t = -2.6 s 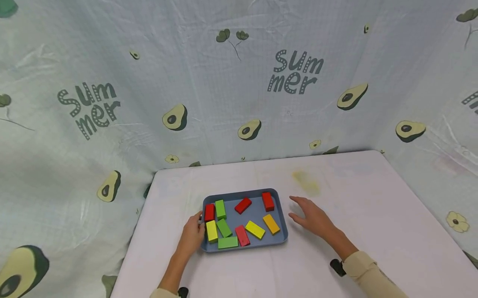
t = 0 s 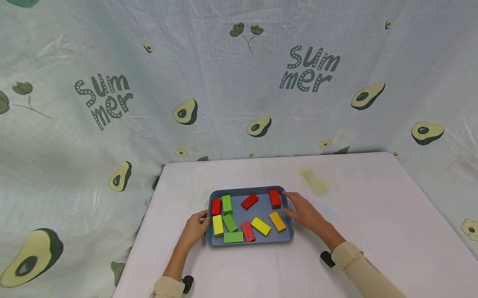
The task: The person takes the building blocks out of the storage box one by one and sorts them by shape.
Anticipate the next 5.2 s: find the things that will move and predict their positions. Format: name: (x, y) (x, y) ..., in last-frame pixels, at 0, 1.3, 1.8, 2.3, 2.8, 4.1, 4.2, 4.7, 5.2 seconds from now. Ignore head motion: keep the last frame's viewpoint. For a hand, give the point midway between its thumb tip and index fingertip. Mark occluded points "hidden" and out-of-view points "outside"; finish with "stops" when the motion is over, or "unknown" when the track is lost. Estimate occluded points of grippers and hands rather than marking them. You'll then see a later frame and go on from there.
red rectangular block: (275, 199) (275, 199) (275, 199) (275, 199) (274, 200) (274, 196) (274, 195) (277, 191) (285, 189)
right hand: (279, 202) (275, 200) (274, 200) (274, 200) (274, 201) (274, 196) (274, 196) (276, 192) (285, 190)

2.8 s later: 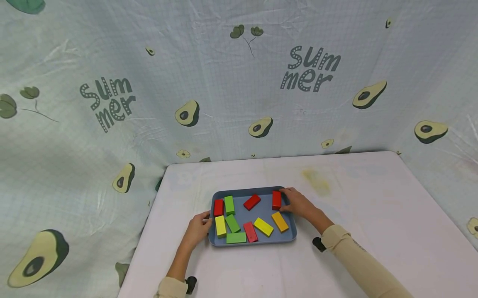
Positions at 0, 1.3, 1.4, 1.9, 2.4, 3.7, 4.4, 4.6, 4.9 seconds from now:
red rectangular block: (276, 199) (276, 196) (276, 195) (279, 191) (288, 189) (301, 198) stops
right hand: (277, 201) (276, 196) (276, 196) (278, 192) (287, 190) (300, 198) stops

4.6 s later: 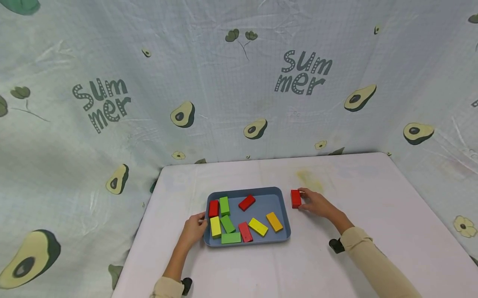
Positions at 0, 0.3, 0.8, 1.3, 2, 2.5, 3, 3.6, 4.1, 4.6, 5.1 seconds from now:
right hand: (295, 199) (295, 199) (295, 199) (295, 192) (281, 190) (277, 192) (272, 193) (263, 197) (256, 199) (251, 201) (248, 202)

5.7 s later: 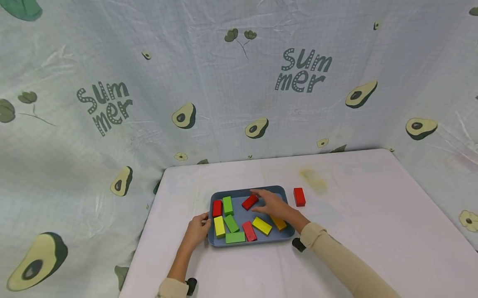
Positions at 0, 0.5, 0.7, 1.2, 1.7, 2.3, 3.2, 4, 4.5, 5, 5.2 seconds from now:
right hand: (248, 201) (242, 202) (241, 202) (237, 203) (236, 201) (230, 201) (226, 204) (226, 206) (228, 206) (231, 204) (233, 202)

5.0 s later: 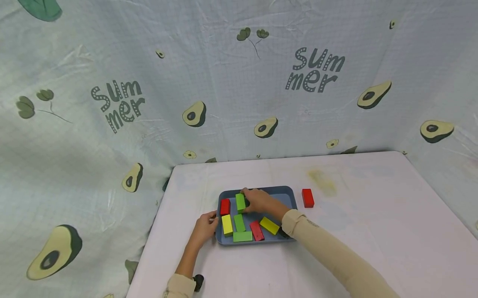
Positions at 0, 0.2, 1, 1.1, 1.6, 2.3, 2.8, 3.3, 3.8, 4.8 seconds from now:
green rectangular block: (240, 203) (243, 202) (246, 200) (247, 200) (251, 198) (258, 196) (261, 196) (269, 193) (273, 190) (283, 188)
right hand: (238, 203) (240, 202) (244, 200) (245, 199) (249, 197) (256, 196) (258, 196) (266, 193) (271, 190) (281, 188)

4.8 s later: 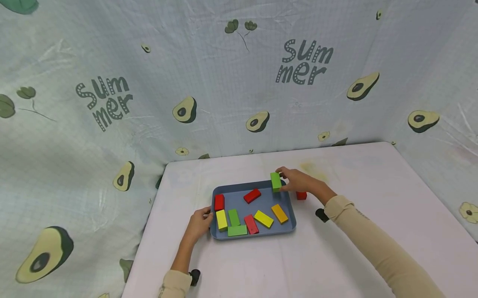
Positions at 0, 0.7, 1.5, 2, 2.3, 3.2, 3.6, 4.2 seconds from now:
green rectangular block: (276, 181) (284, 180) (300, 176) (310, 180) (313, 183) (313, 188) stops
right hand: (274, 182) (282, 180) (297, 176) (308, 179) (310, 182) (310, 188) (311, 189) (312, 182)

